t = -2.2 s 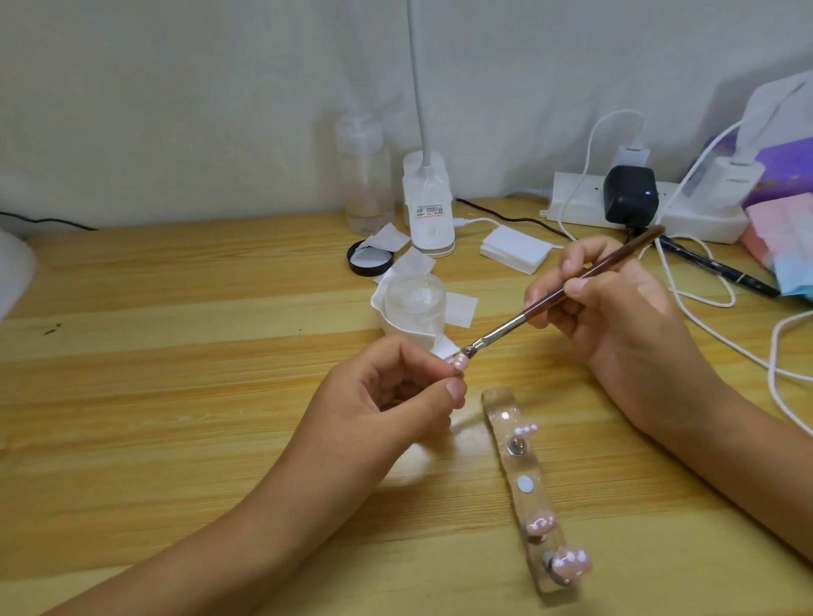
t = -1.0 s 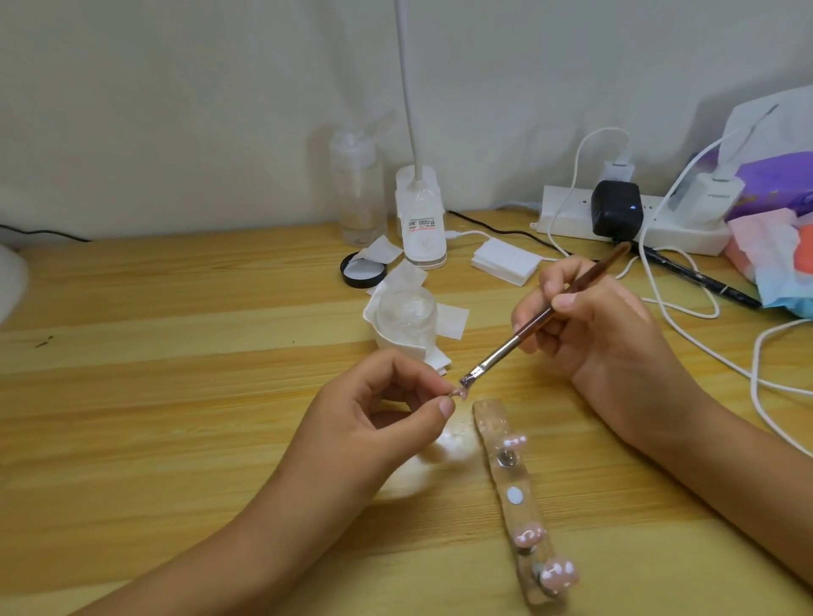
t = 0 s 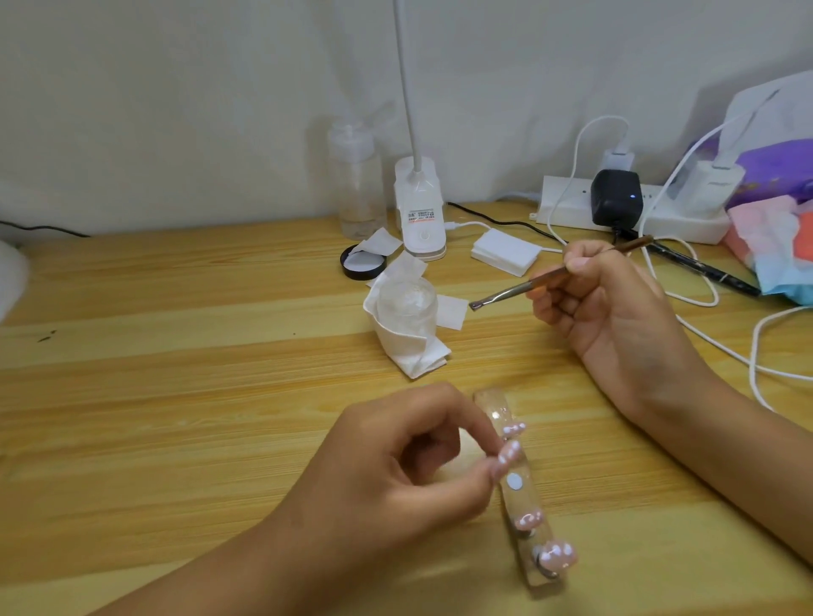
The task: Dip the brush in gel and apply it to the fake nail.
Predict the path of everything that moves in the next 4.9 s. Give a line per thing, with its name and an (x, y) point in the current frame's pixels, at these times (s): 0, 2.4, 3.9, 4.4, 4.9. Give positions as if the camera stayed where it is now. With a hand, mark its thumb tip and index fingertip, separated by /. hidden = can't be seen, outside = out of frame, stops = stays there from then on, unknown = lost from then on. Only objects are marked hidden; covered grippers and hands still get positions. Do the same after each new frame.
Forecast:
brown-handled nail brush: (561, 273) (550, 269) (530, 306) (577, 271) (554, 270)
clear gel jar wrapped in tissue: (405, 316) (405, 316) (437, 315) (407, 310) (408, 308)
pink dotted fake nail on metal holder: (508, 453) (517, 472) stops
pink patterned fake nail on metal holder: (528, 521) (506, 485) (381, 314) (363, 304) (429, 345)
left hand: (514, 468)/(501, 459) (497, 509)/(518, 479) (391, 320)/(405, 324) (383, 310)/(386, 314) (430, 375)/(429, 359)
right hand: (568, 263)/(570, 264) (548, 268)/(535, 260) (516, 308)/(482, 307) (583, 266)/(551, 279) (575, 260)/(559, 265)

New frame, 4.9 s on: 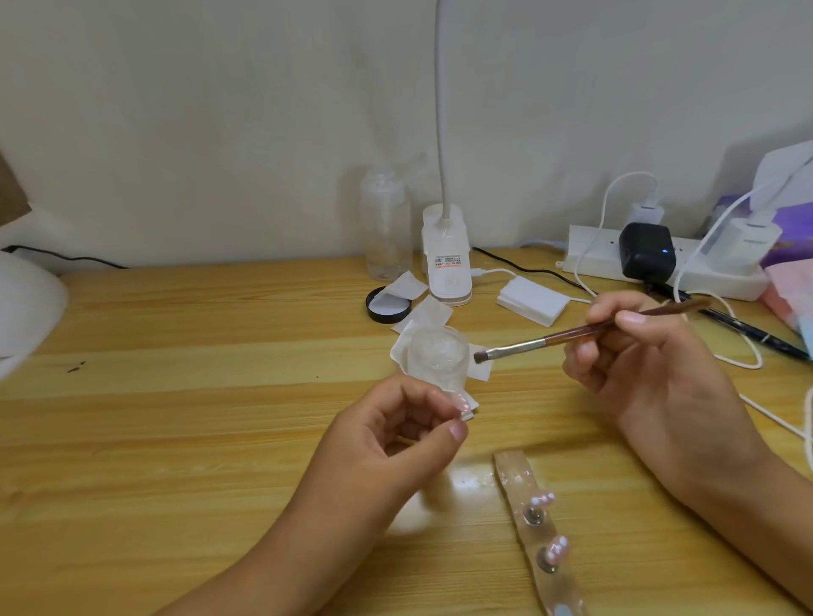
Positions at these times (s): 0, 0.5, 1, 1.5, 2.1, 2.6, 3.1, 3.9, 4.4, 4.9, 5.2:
brown-handled nail brush: (591, 330) (581, 354) (581, 353) (576, 365) (579, 354) (577, 361) (576, 357) (590, 342) (575, 350) (585, 359) (584, 361)
pink patterned fake nail on metal holder: (462, 406) (467, 414) (468, 417) (474, 426) (476, 427) (472, 424) (468, 420) (472, 417) (475, 423) (471, 423) (467, 422)
left hand: (462, 439)/(460, 419) (468, 440)/(468, 430) (468, 444)/(467, 435) (470, 446)/(476, 439) (468, 450)/(473, 442) (471, 452)/(466, 443) (468, 442)/(467, 442) (470, 438)/(471, 432) (474, 442)/(472, 439) stops
right hand: (612, 321)/(597, 326) (590, 340)/(579, 350) (585, 345)/(575, 352) (585, 343)/(574, 360) (586, 335)/(578, 346) (586, 340)/(576, 351) (586, 344)/(573, 355) (602, 309)/(587, 333) (599, 318)/(562, 342) (597, 338)/(567, 345) (597, 342)/(566, 344)

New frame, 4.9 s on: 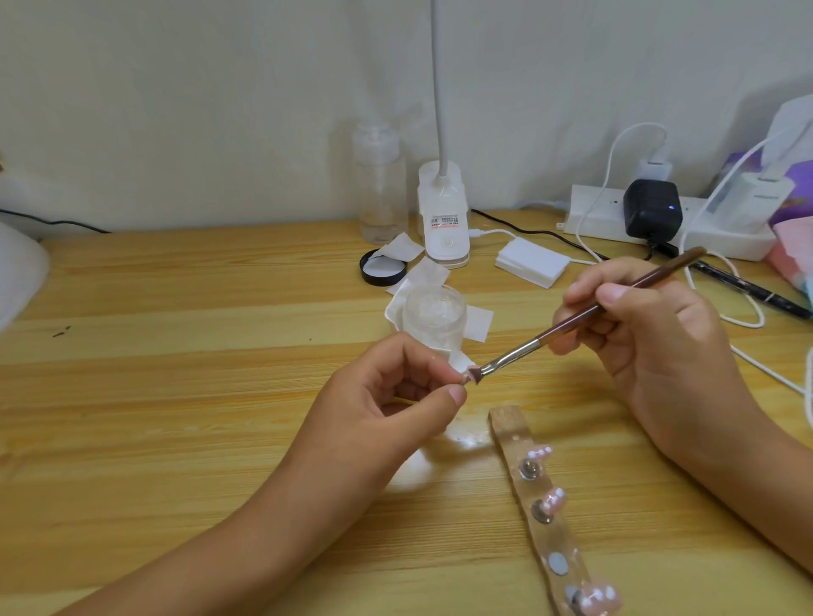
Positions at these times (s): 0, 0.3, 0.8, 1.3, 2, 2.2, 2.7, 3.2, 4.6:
brown-handled nail brush: (587, 312) (586, 314) (587, 306) (576, 317) (570, 315) (594, 296) (601, 277) (599, 278) (612, 268)
pink patterned fake nail on metal holder: (467, 377) (464, 377) (471, 377) (471, 379) (464, 373) (471, 370) (442, 354) (573, 552) (573, 550)
large pink dotted fake nail on metal holder: (597, 597) (597, 597) (597, 597) (597, 597) (597, 597) (597, 597) (597, 597) (597, 597) (348, 295)
left hand: (468, 400)/(465, 392) (471, 401)/(464, 395) (467, 398)/(470, 390) (468, 399)/(468, 391) (470, 400)/(468, 389) (466, 400)/(463, 386) (460, 384)/(452, 365) (583, 543)/(552, 544) (367, 308)/(394, 294)
right hand: (600, 290)/(569, 297) (600, 294)/(568, 296) (598, 286)/(571, 292) (587, 294)/(560, 302) (587, 297)/(558, 296) (608, 280)/(579, 276) (612, 262)/(585, 264) (614, 257)/(585, 263) (608, 276)/(573, 262)

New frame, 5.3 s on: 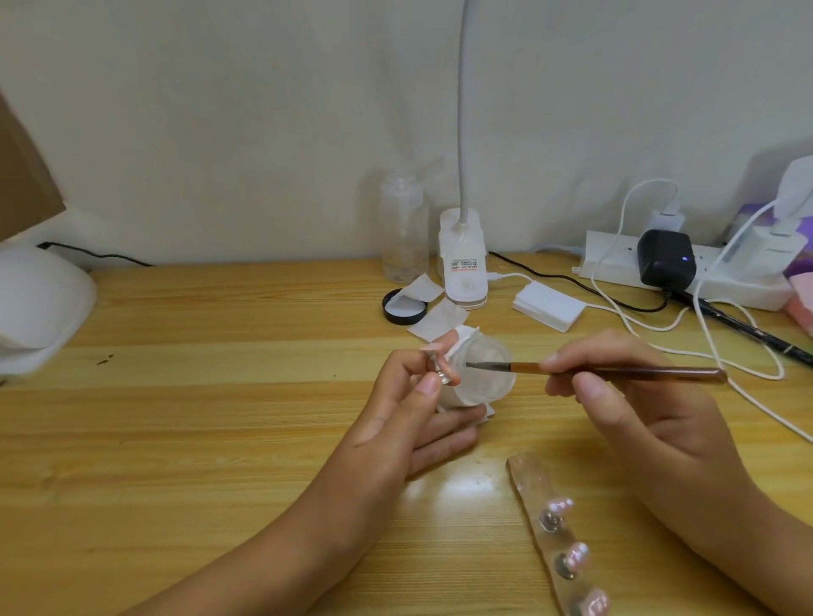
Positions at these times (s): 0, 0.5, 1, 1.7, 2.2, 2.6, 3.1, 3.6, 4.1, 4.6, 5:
brown-handled nail brush: (596, 370) (624, 356) (615, 336) (600, 367) (595, 366) (596, 362) (592, 367) (610, 360) stops
clear gel jar wrapped in tissue: (479, 371) (456, 365) stops
large pink dotted fake nail on metal holder: (436, 362) (416, 346) (472, 406) (491, 425) (491, 425) (494, 427) (494, 434) (497, 423) (498, 421) (502, 430) (500, 428)
left hand: (434, 372)/(463, 371) (420, 361)/(446, 365) (475, 437)/(463, 430) (480, 444)/(493, 437) (487, 447)/(494, 438) (488, 451)/(495, 442) (484, 445)/(494, 443) (487, 440)/(490, 435) (495, 446)/(500, 435) (498, 453)/(503, 444) (498, 452)/(500, 444)
right hand: (580, 376)/(543, 360) (611, 364)/(576, 358) (631, 332)/(608, 326) (614, 357)/(603, 367) (603, 359)/(589, 364) (600, 358)/(591, 363) (604, 353)/(593, 365) (618, 350)/(609, 356) (613, 357)/(604, 363) (623, 358)/(611, 369) (612, 357)/(601, 364)

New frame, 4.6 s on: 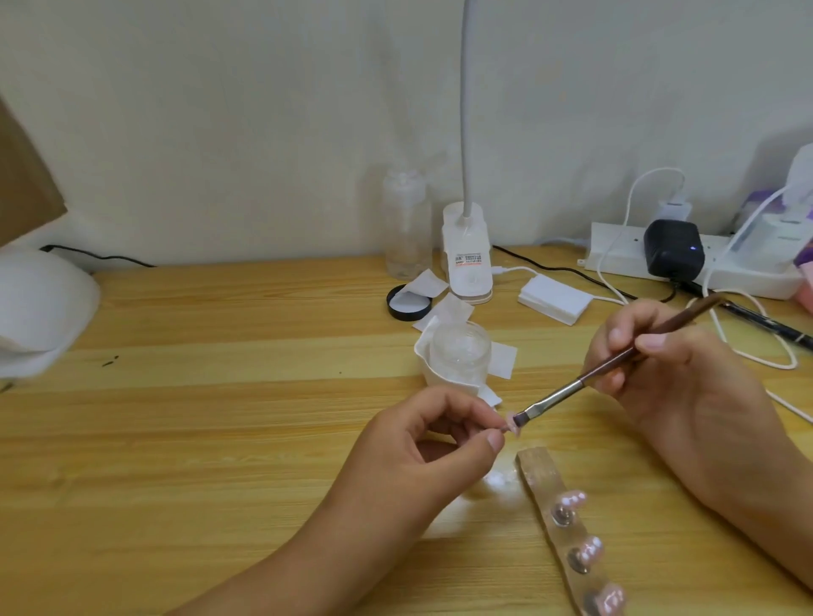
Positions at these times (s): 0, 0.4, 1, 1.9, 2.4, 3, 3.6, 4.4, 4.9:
brown-handled nail brush: (616, 359) (617, 356) (616, 350) (604, 352) (597, 350) (594, 346) (603, 346) (611, 346) hidden
large pink dotted fake nail on metal holder: (512, 424) (509, 422) (515, 427) (511, 426) (501, 415) (494, 412) (493, 402) (495, 410) hidden
left hand: (509, 448)/(513, 438) (508, 447)/(510, 438) (513, 453)/(512, 441) (509, 452)/(512, 439) (504, 446)/(505, 435) (503, 441)/(501, 434) (501, 436)/(495, 433) (499, 443)/(494, 433) unknown
right hand: (633, 350)/(622, 361) (622, 348)/(612, 356) (639, 315)/(609, 342) (634, 312)/(592, 337) (625, 315)/(585, 337) (629, 311)/(581, 331) (617, 334)/(588, 329) (626, 347)/(603, 340) unknown

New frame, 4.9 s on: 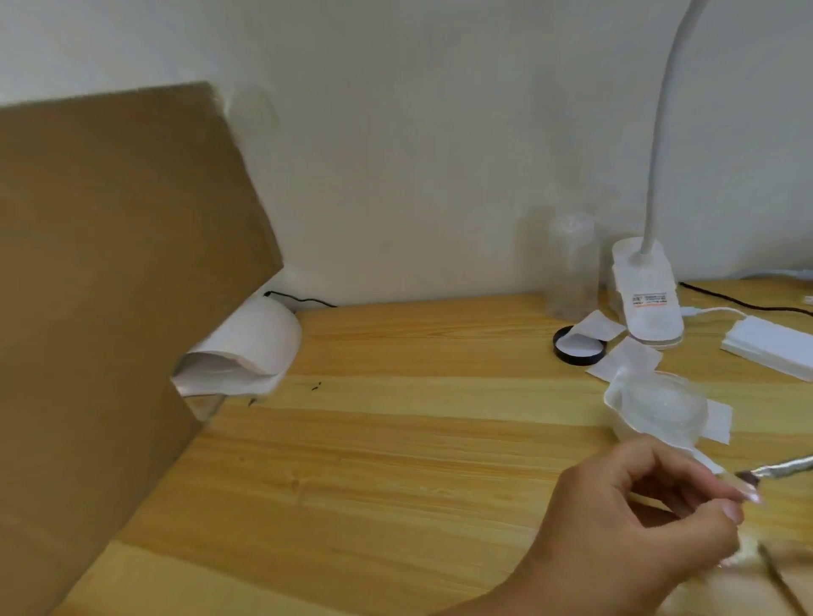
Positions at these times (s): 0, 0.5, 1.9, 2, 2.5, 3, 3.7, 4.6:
small pink dotted fake nail on metal holder: outside outside outside outside outside outside outside (749, 492)
large pink dotted fake nail on metal holder: hidden hidden (615, 400) (603, 396) (729, 477) outside outside outside

